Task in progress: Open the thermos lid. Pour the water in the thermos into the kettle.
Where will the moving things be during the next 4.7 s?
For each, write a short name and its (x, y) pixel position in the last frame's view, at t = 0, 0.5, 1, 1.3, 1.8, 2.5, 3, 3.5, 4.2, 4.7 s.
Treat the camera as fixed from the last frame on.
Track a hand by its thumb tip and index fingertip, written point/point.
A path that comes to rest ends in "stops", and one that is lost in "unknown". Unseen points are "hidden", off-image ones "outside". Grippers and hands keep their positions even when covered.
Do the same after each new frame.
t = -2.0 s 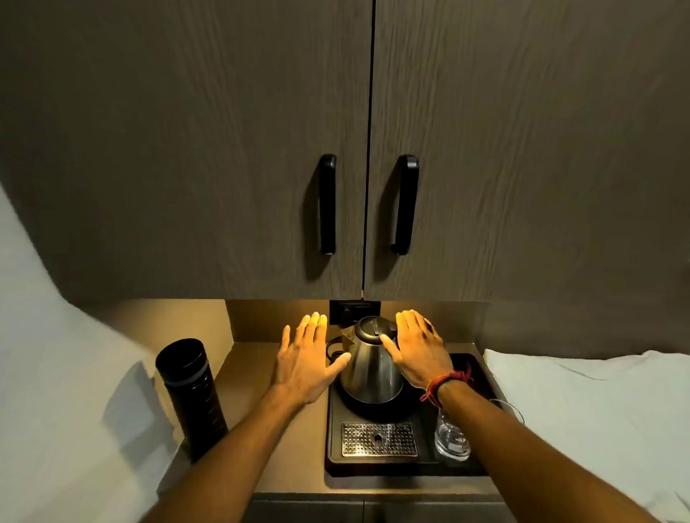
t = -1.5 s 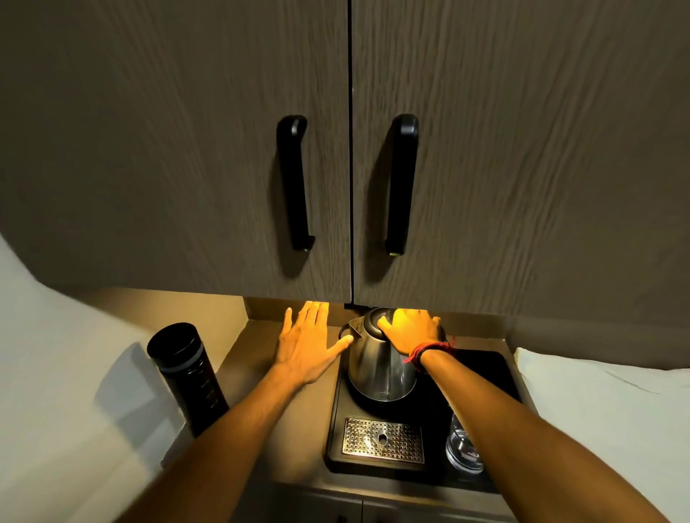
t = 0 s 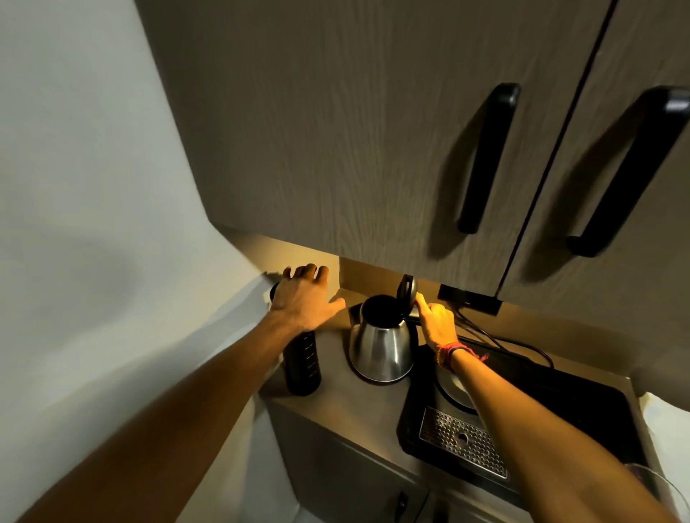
tall black thermos: (300, 347) (297, 342) (297, 341) (297, 341) (297, 341) (298, 345) (326, 332) (326, 322) (320, 318) (317, 317)
round black thermos lid: (291, 289) (293, 289) (301, 276) (363, 377) (359, 408) stops
left hand: (342, 299)/(321, 271) (306, 311)/(307, 282) (317, 293)/(294, 260) (372, 396)/(359, 360) (368, 393)/(353, 360) (321, 336)/(293, 313) (351, 342)/(328, 316) (348, 343)/(330, 313) (343, 337)/(330, 308) (340, 337)/(328, 305)
right hand: (424, 307)/(432, 333) (411, 305)/(417, 293) (406, 300)/(421, 280) (407, 301)/(424, 281) (408, 301)/(427, 283) (406, 302)/(427, 284) (406, 300)/(431, 284) stops

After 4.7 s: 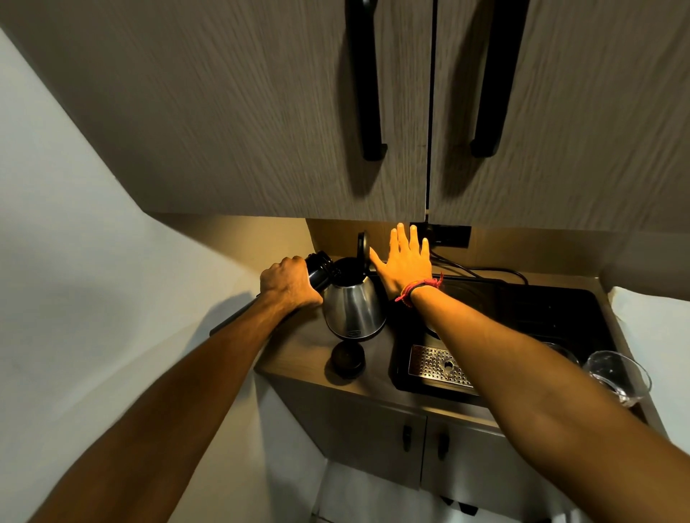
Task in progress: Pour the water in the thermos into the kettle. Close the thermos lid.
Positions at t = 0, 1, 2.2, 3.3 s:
tall black thermos: (289, 286) (285, 310) (279, 303) (279, 307)
round black thermos lid: (347, 359) (347, 359) (347, 359) (264, 258)
left hand: (315, 299)/(299, 272) (303, 302)/(277, 283) (335, 320)/(323, 280) (285, 323)/(257, 293)
right hand: (371, 250)/(398, 231) (345, 260)/(354, 252) (346, 320)/(351, 309) (255, 284)/(249, 252)

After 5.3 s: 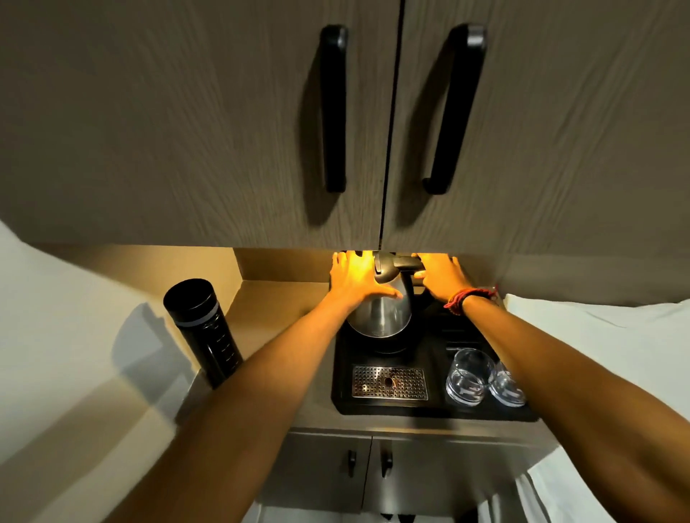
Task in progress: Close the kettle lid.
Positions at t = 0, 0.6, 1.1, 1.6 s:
stainless steel electric kettle: (381, 300) (387, 309) (392, 310) (395, 313)
left hand: (402, 294)/(367, 265) (409, 303)/(373, 266) (412, 306)/(375, 262) (404, 307)/(372, 258)
right hand: (437, 294)/(432, 291) (428, 282)/(420, 271) (440, 292)/(441, 268) (442, 299)/(447, 264)

